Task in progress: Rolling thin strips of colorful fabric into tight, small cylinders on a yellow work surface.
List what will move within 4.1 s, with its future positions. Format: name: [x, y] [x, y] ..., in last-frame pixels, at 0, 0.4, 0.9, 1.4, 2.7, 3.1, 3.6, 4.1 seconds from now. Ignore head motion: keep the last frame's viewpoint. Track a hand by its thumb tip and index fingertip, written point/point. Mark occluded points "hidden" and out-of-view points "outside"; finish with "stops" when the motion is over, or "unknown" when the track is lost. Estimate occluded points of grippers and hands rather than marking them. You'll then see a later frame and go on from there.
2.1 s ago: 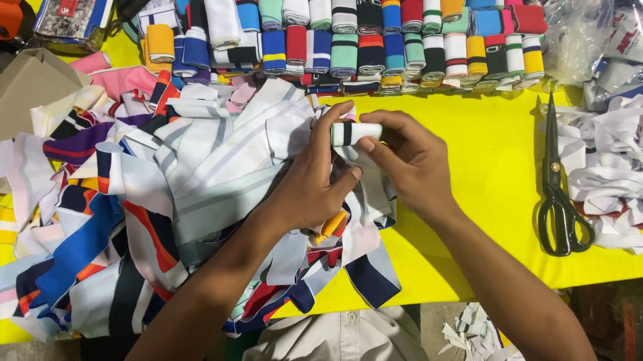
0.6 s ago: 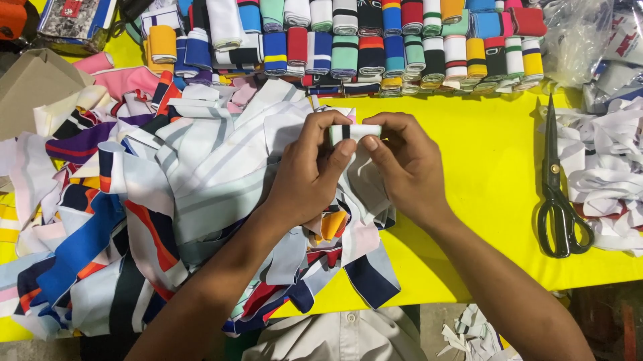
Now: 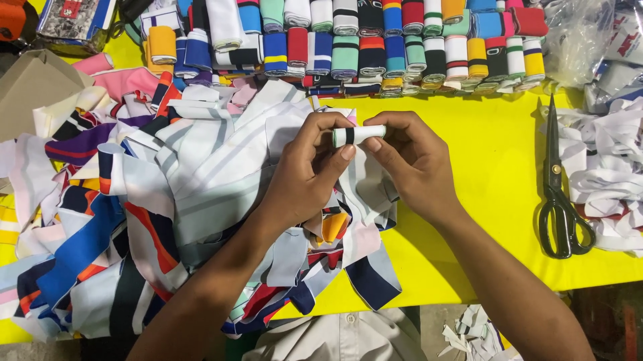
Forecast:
left hand: [345, 149]/[347, 129] [334, 140]/[354, 127] [347, 148]/[345, 122] [346, 147]/[347, 125] [344, 145]/[349, 130] [346, 144]/[350, 130] [348, 147]/[350, 131] [343, 148]/[348, 129]

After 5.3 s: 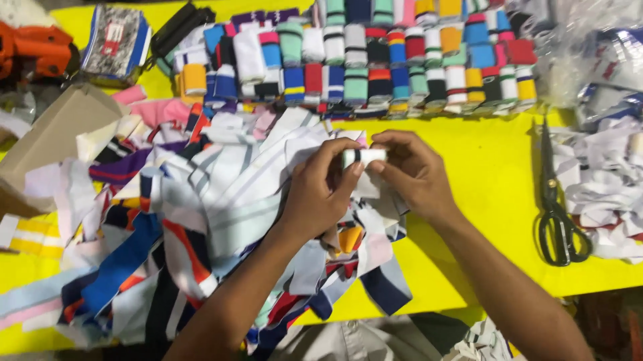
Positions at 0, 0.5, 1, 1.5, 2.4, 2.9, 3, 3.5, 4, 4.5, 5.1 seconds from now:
white fabric strip roll with black stripe: [365, 156] [368, 159] [371, 163] [366, 158] [364, 161] [366, 160] [366, 160] [368, 160] [370, 162] [373, 159] [458, 101]
left hand: [359, 162]/[359, 145] [362, 166]/[365, 150] [363, 165]/[366, 152] [359, 165]/[361, 150] [360, 170]/[360, 147] [361, 167]/[358, 152] [360, 167]/[359, 152] [363, 168]/[364, 151] [367, 171]/[363, 150] [369, 174]/[364, 164] [373, 176]/[375, 169]
right hand: [373, 165]/[374, 136] [377, 166]/[371, 152] [381, 172]/[376, 156] [376, 169]/[369, 149] [379, 171]/[373, 153] [380, 169]/[375, 149] [381, 169]/[375, 150] [379, 174]/[373, 153] [379, 171]/[374, 148] [385, 168]/[391, 137] [464, 105]/[490, 76]

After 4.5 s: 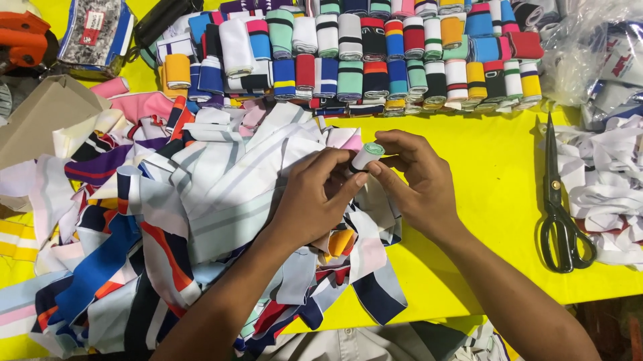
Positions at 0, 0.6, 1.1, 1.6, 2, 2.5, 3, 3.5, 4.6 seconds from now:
white fabric strip roll with black stripe: [366, 157] [461, 96] [476, 31] hidden hidden hidden hidden hidden [471, 41]
left hand: [360, 174]/[356, 163] [364, 176]/[367, 168] [443, 192]/[440, 185] [459, 90]/[476, 22] [469, 98]/[469, 38] [470, 99]/[469, 38] [472, 100]/[470, 37] [471, 97]/[475, 34] [300, 146]/[331, 147]
right hand: [378, 168]/[385, 134] [464, 101]/[493, 68] [480, 22]/[479, 35] [480, 28]/[470, 4] [471, 33]/[467, 30] [471, 34]/[470, 31] [473, 37]/[472, 36] [496, 30]/[488, 22] [319, 224]/[300, 204]

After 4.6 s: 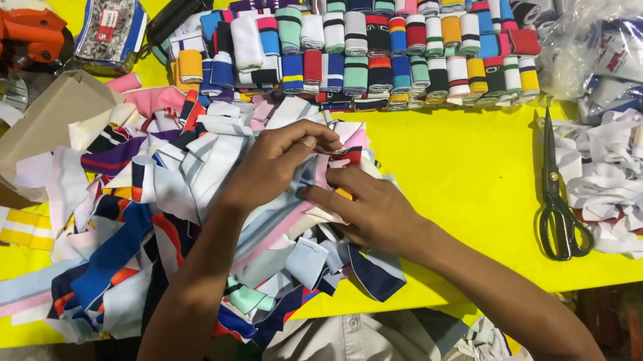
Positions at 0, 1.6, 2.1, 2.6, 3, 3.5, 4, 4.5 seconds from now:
mint green fabric strip with dark stripe and white end: hidden [437, 139] [427, 142] [395, 148] [355, 179] [357, 162] [366, 162] [366, 164]
left hand: [308, 138]/[338, 139] [434, 191]/[437, 215] [445, 213]/[403, 234] [380, 177]/[383, 150] [359, 166]/[362, 160] [356, 159]/[357, 146] [355, 158]/[363, 149] [357, 152]/[363, 145]
right hand: [326, 214]/[307, 194] [438, 134]/[434, 137] [425, 124]/[423, 114] [417, 159]/[400, 158] [379, 188]/[357, 179] [367, 178]/[363, 146] [388, 159]/[378, 148] [392, 157]/[376, 146]

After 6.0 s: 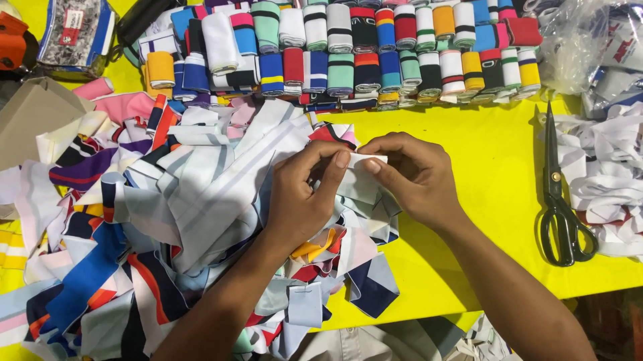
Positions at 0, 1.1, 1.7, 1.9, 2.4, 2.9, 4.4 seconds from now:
left hand: [342, 153]/[354, 156] [352, 161]/[355, 152] [347, 157]/[352, 151] [347, 159]/[352, 151] [346, 160]/[351, 150] [342, 156]/[350, 147] [328, 161]/[351, 158]
right hand: [372, 163]/[364, 152] [369, 164]/[363, 150] [372, 159]/[367, 146] [372, 158]/[366, 146] [372, 158]/[366, 145] [372, 158]/[366, 145] [383, 156]/[372, 148]

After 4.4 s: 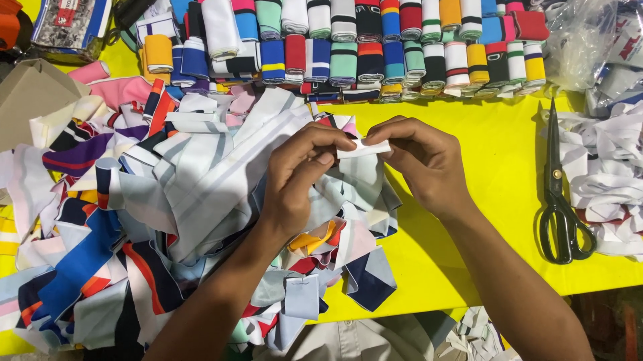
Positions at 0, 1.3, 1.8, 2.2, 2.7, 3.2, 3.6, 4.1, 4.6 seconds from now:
left hand: [330, 151]/[353, 148] [344, 145]/[353, 137] [344, 144]/[352, 138] [348, 150]/[355, 140] [344, 153]/[357, 145] [350, 149]/[353, 140] [348, 146]/[352, 143] [347, 147]/[351, 138] [336, 152]/[355, 144]
right hand: [386, 148]/[375, 139] [373, 151]/[367, 137] [371, 152]/[365, 138] [376, 149]/[369, 134] [389, 150]/[374, 140] [372, 151]/[365, 135] [370, 153]/[364, 137] [370, 154]/[364, 137] [377, 150]/[369, 139]

